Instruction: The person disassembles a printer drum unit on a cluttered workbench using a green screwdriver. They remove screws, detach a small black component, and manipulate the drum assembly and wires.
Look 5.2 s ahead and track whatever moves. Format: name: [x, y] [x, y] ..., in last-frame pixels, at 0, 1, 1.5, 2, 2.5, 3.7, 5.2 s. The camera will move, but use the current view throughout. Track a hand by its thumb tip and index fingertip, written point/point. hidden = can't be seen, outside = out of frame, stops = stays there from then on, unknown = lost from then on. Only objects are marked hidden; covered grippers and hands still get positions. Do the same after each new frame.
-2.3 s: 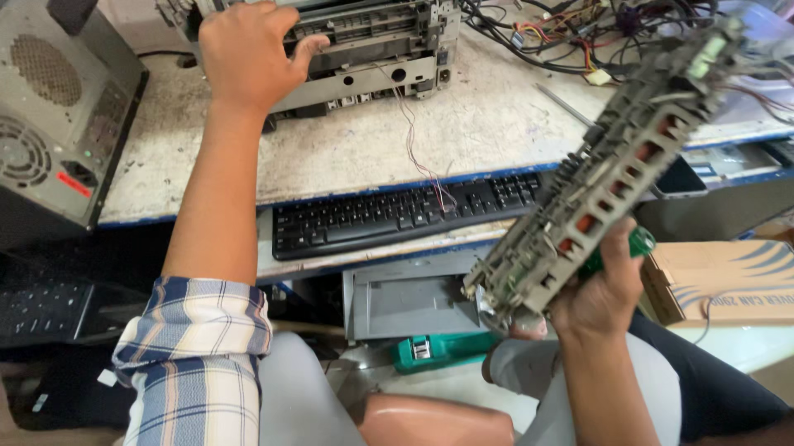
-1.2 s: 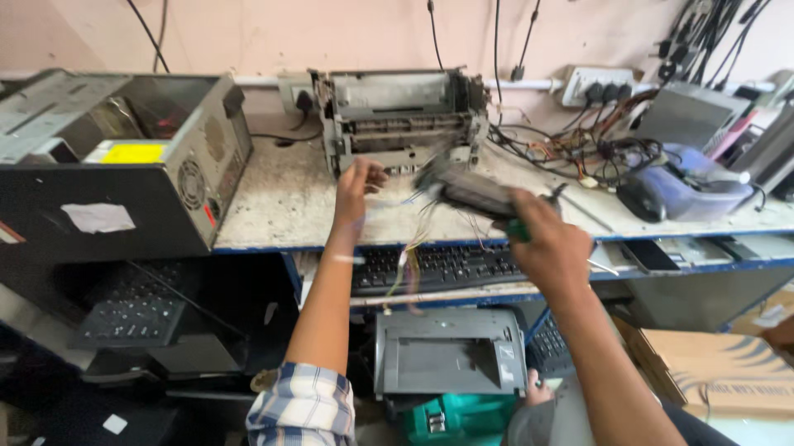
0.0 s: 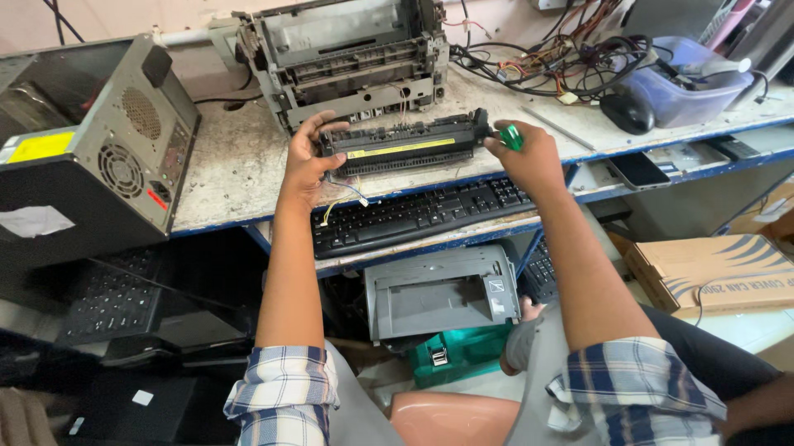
green-handled screwdriver: [510, 138] [531, 77] [519, 45] [514, 49] [486, 54] [473, 50] [482, 67]
left hand: [344, 159]/[334, 115] [332, 149]/[336, 125] [332, 146]/[332, 116] [333, 146]/[335, 119] [333, 146]/[333, 128] [328, 147]/[332, 121] [477, 111]/[472, 104]
right hand: [487, 144]/[498, 127] [504, 74]/[550, 49] [497, 54]/[535, 18] [493, 66]/[526, 22] [459, 70]/[491, 32] [461, 68]/[474, 34] [473, 97]/[473, 91]

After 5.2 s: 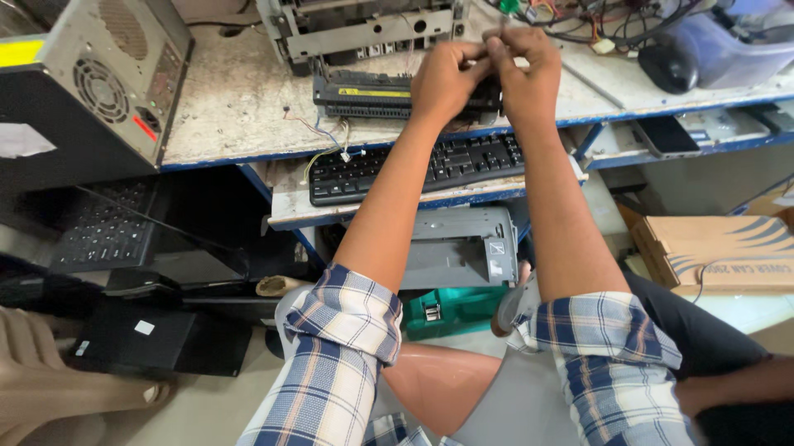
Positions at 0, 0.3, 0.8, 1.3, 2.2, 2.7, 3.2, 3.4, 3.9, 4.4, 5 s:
green-handled screwdriver: [507, 7] outside [503, 14] [500, 25] [492, 46] [503, 39] [515, 32] [515, 31] [512, 36] [520, 29] [508, 32]
left hand: [496, 62]/[491, 54] [492, 58]/[495, 51] [492, 58]/[491, 51] [496, 58]/[494, 50] [490, 67]/[488, 56] [493, 76]/[489, 62] [488, 78]/[486, 65] [482, 81]/[486, 67] [467, 93]/[486, 70] stops
right hand: [493, 45]/[494, 37] [495, 49]/[490, 39] [491, 40]/[493, 36] [495, 45]/[493, 41] [499, 28]/[525, 31] unknown

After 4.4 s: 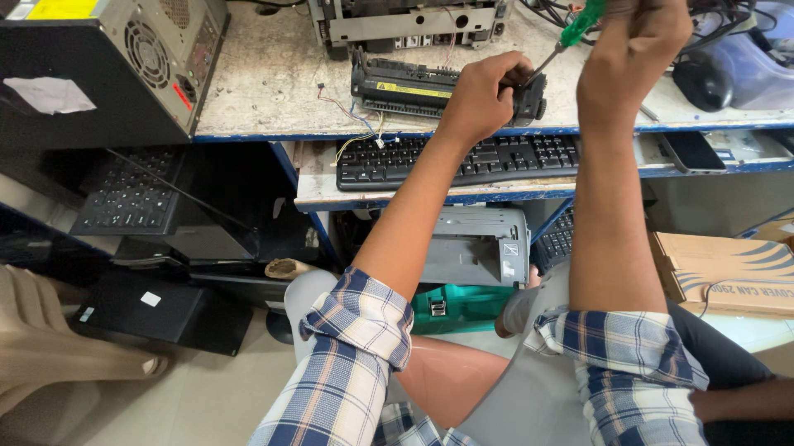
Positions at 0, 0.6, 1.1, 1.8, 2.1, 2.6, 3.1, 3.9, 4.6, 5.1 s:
left hand: [508, 91]/[528, 70] [510, 89]/[526, 66] [514, 93]/[514, 84] [516, 100]/[518, 84] stops
right hand: outside/[612, 5] outside/[598, 2] outside outside outside outside/[613, 3] outside outside outside [586, 7]/[601, 11]

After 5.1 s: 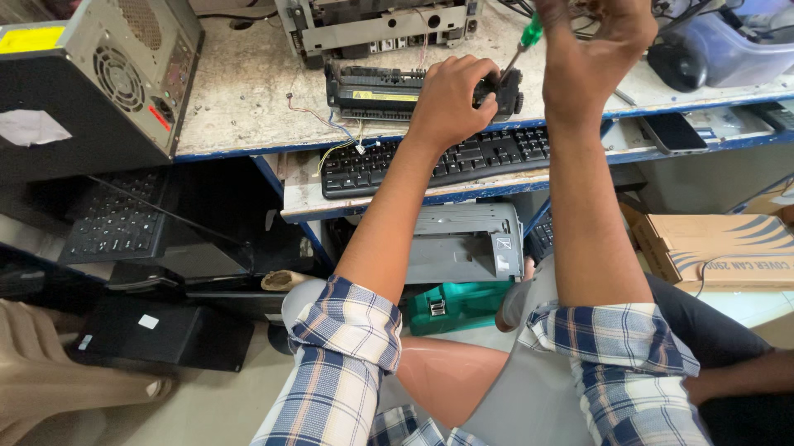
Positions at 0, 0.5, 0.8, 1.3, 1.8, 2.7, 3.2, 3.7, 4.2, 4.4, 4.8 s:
green-handled screwdriver: [532, 32] [541, 18] [540, 16] [544, 24] [542, 13] [541, 20] [537, 28] [538, 21] [524, 38] [533, 19] [536, 19]
right hand: [544, 0]/[560, 4] outside outside outside outside outside outside outside [519, 7]/[535, 6] outside outside

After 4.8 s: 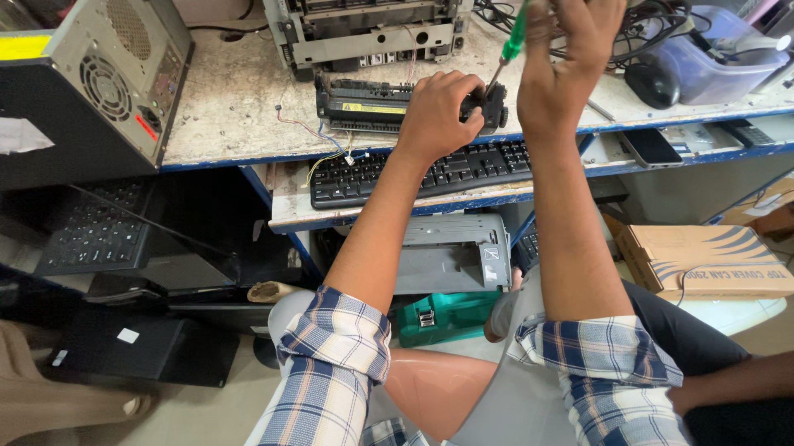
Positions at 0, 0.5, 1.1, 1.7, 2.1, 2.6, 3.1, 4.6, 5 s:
black printer drum unit with yellow label: [402, 107] [398, 111] [385, 106] [387, 111] [384, 110] [392, 108] [399, 105] [424, 104] [424, 104]
green-handled screwdriver: [515, 38] [525, 35] [526, 33] [533, 40] [528, 45] [533, 32] [528, 39] [571, 41] [574, 44]
left hand: [479, 112]/[478, 95] [478, 116]/[476, 96] [475, 112]/[475, 93] [478, 113]/[480, 93] [477, 112]/[479, 93] [479, 110]/[479, 90] [481, 110]/[479, 92] [263, 84]/[256, 80] [265, 100]/[257, 99]
right hand: outside [485, 33]/[525, 6] [534, 4]/outside [522, 12]/outside [528, 6]/outside [541, 5]/outside [518, 18]/[539, 9] [568, 33]/[610, 7] [571, 42]/[609, 13]

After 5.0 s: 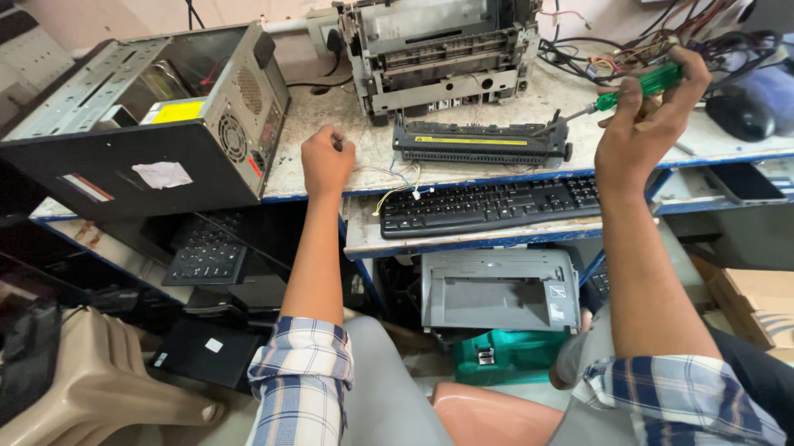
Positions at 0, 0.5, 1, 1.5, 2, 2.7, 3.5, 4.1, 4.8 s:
black printer drum unit with yellow label: [480, 142] [480, 142] [480, 142] [480, 142] [483, 143] [468, 143] [507, 145] stops
green-handled screwdriver: [633, 90] [641, 95] [634, 101] [632, 97] [630, 86] [527, 113] [482, 93] [470, 96] [457, 84]
left hand: [347, 142]/[341, 142] [356, 142]/[334, 119] [383, 147]/[360, 130] [379, 148]/[372, 137] [431, 145]/[409, 96] [443, 164]/[411, 102] [441, 163]/[443, 137] [438, 167]/[439, 144] [440, 167]/[443, 139]
right hand: [629, 88]/[667, 62] [615, 91]/[670, 60] [601, 107]/[658, 72] [598, 100]/[655, 67] [596, 100]/[673, 44] [497, 122]/[549, 79] [455, 112]/[505, 52] [444, 115]/[485, 56] [432, 106]/[463, 40]

